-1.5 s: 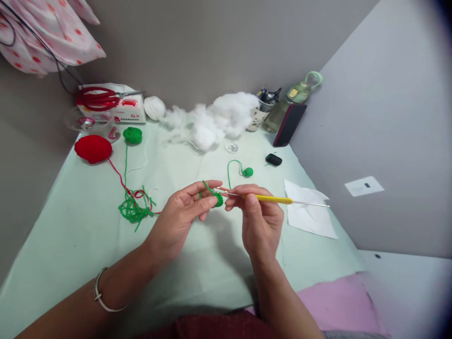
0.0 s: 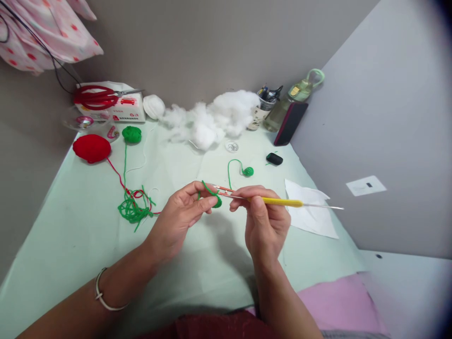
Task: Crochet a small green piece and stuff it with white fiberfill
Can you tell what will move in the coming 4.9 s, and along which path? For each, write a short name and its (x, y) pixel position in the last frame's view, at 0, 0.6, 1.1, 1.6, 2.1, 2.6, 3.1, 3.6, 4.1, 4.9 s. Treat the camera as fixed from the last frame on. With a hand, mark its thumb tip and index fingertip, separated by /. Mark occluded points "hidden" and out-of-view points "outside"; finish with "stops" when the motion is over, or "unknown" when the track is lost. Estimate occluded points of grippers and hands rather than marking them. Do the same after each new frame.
yellow-handled crochet hook: (280, 202) (275, 208) (262, 235) (284, 202) (279, 208) (273, 213) (272, 202) (263, 210) (279, 205) (274, 208)
small green crochet piece: (218, 202) (218, 202) (220, 198) (220, 201) (220, 203) (221, 205) (224, 207) (227, 208) (220, 203) (217, 205)
left hand: (220, 196)/(216, 195) (223, 197)/(216, 197) (227, 202)/(219, 195) (224, 198)/(223, 195) (224, 199)/(220, 197) (226, 201)/(224, 203) (227, 201)/(223, 196) (232, 206)/(220, 209) (224, 195)/(222, 198) (222, 196)/(219, 202)
right hand: (254, 196)/(241, 196) (246, 201)/(233, 198) (231, 207)/(221, 205) (256, 194)/(243, 194) (250, 200)/(238, 199) (244, 204)/(232, 202) (248, 189)/(239, 187) (232, 195)/(239, 200) (267, 189)/(244, 188) (256, 193)/(235, 205)

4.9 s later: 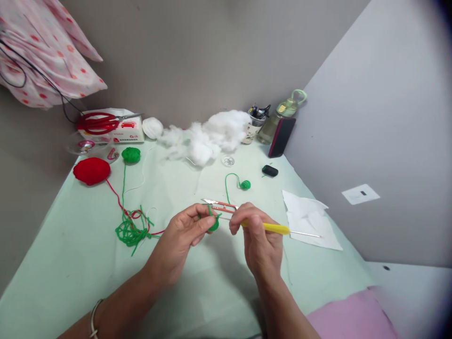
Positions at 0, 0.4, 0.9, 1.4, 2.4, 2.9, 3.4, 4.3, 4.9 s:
yellow-handled crochet hook: (268, 227) (256, 219) (252, 230) (268, 214) (267, 233) (264, 227) (259, 226) (261, 266) (275, 241)
tangle of loose green yarn: (132, 233) (132, 233) (132, 233) (132, 233) (141, 231) (145, 231) stops
left hand: (218, 215)/(215, 221) (223, 220)/(210, 186) (224, 227)/(207, 185) (219, 220)/(211, 188) (218, 218)/(212, 189) (223, 221)/(215, 192) (221, 218)/(221, 197) (216, 220)/(212, 194) (219, 221)/(212, 196)
right hand: (250, 212)/(231, 224) (232, 216)/(224, 218) (225, 223)/(218, 223) (248, 212)/(237, 219) (239, 222)/(227, 223) (231, 223)/(220, 221) (236, 218)/(227, 219) (232, 239)/(217, 237) (241, 231)/(228, 233)

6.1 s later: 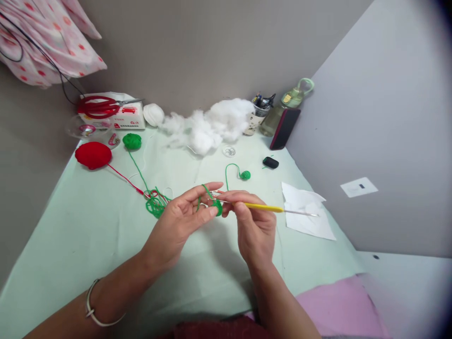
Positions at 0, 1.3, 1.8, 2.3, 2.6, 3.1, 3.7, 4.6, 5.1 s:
yellow-handled crochet hook: (263, 207) (275, 207) (230, 252) (261, 217) (269, 214) (263, 196) (270, 211) (241, 240) (265, 199)
tangle of loose green yarn: (156, 204) (156, 201) (159, 203) (163, 198) (167, 201) (163, 199) (162, 199) (168, 202) (181, 212)
right hand: (238, 201)/(228, 201) (247, 204)/(234, 205) (223, 218)/(209, 212) (231, 207)/(220, 203) (239, 205)/(228, 201) (246, 195)/(235, 199) (242, 207)/(229, 204) (227, 212)/(217, 204) (243, 198)/(232, 199)

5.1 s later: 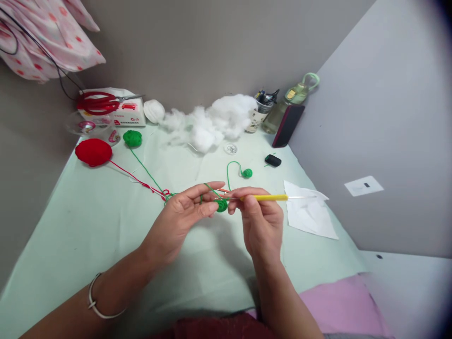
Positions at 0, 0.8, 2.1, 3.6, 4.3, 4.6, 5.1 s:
yellow-handled crochet hook: (268, 198) (261, 230) (270, 193) (263, 204) (270, 212) (290, 224) hidden
small green crochet piece: (221, 205) (216, 204) (219, 205) (220, 206) (221, 204) (231, 216) (259, 324)
tangle of loose green yarn: (182, 211) (202, 226) (198, 221) (198, 225) (202, 222) (208, 238) outside
left hand: (221, 202)/(225, 186) (217, 196)/(223, 185) (218, 199)/(222, 186) (219, 201)/(220, 182) (222, 201)/(221, 181) (232, 212)/(225, 179) (272, 338)/(257, 250)
right hand: (246, 196)/(234, 198) (234, 209)/(223, 204) (249, 193)/(236, 199) (239, 199)/(229, 198) (242, 202)/(230, 201) (257, 210)/(244, 208) unknown

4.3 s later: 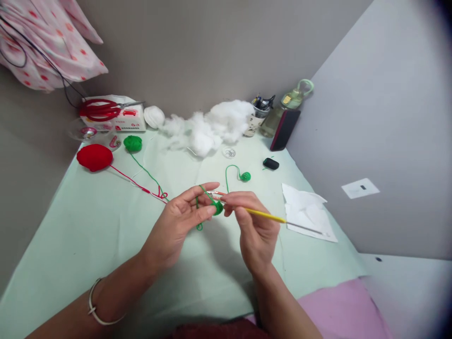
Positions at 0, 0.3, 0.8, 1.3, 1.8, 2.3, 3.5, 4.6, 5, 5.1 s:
yellow-handled crochet hook: (265, 215) (283, 227) hidden hidden hidden hidden outside outside outside outside
small green crochet piece: (218, 207) (228, 219) (253, 324) hidden hidden outside outside outside outside outside
tangle of loose green yarn: (200, 225) (205, 241) outside hidden hidden outside outside outside outside outside
left hand: (219, 205)/(218, 184) (228, 215)/(222, 183) (263, 336)/(251, 252) unknown
right hand: (239, 205)/(226, 204) (252, 213)/(239, 211) unknown

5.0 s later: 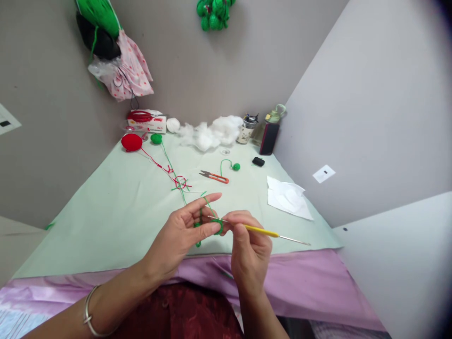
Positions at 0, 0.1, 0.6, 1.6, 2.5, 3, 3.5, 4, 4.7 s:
yellow-handled crochet hook: (260, 231) (259, 229) (257, 214) (243, 241) (247, 226) (264, 224) (264, 218) (253, 259) (252, 227)
small green crochet piece: (220, 227) (220, 227) (212, 226) (214, 223) (218, 226) (226, 223) (219, 223) (213, 220) (215, 223)
tangle of loose green yarn: (198, 241) (197, 241) (202, 245) (203, 237) (204, 235) (207, 222) (199, 240) (191, 225) (194, 222)
left hand: (222, 221)/(221, 195) (222, 222)/(221, 195) (218, 220)/(224, 202) (216, 209)/(219, 195) (225, 212)/(224, 196) (228, 219)/(226, 196) (220, 217)/(223, 203) stops
right hand: (237, 221)/(226, 223) (237, 221)/(225, 222) (247, 211)/(237, 217) (227, 218)/(218, 213) (228, 217)/(220, 213) (244, 216)/(233, 217) (249, 216)/(237, 220) (229, 235)/(217, 229) (227, 221)/(217, 219)

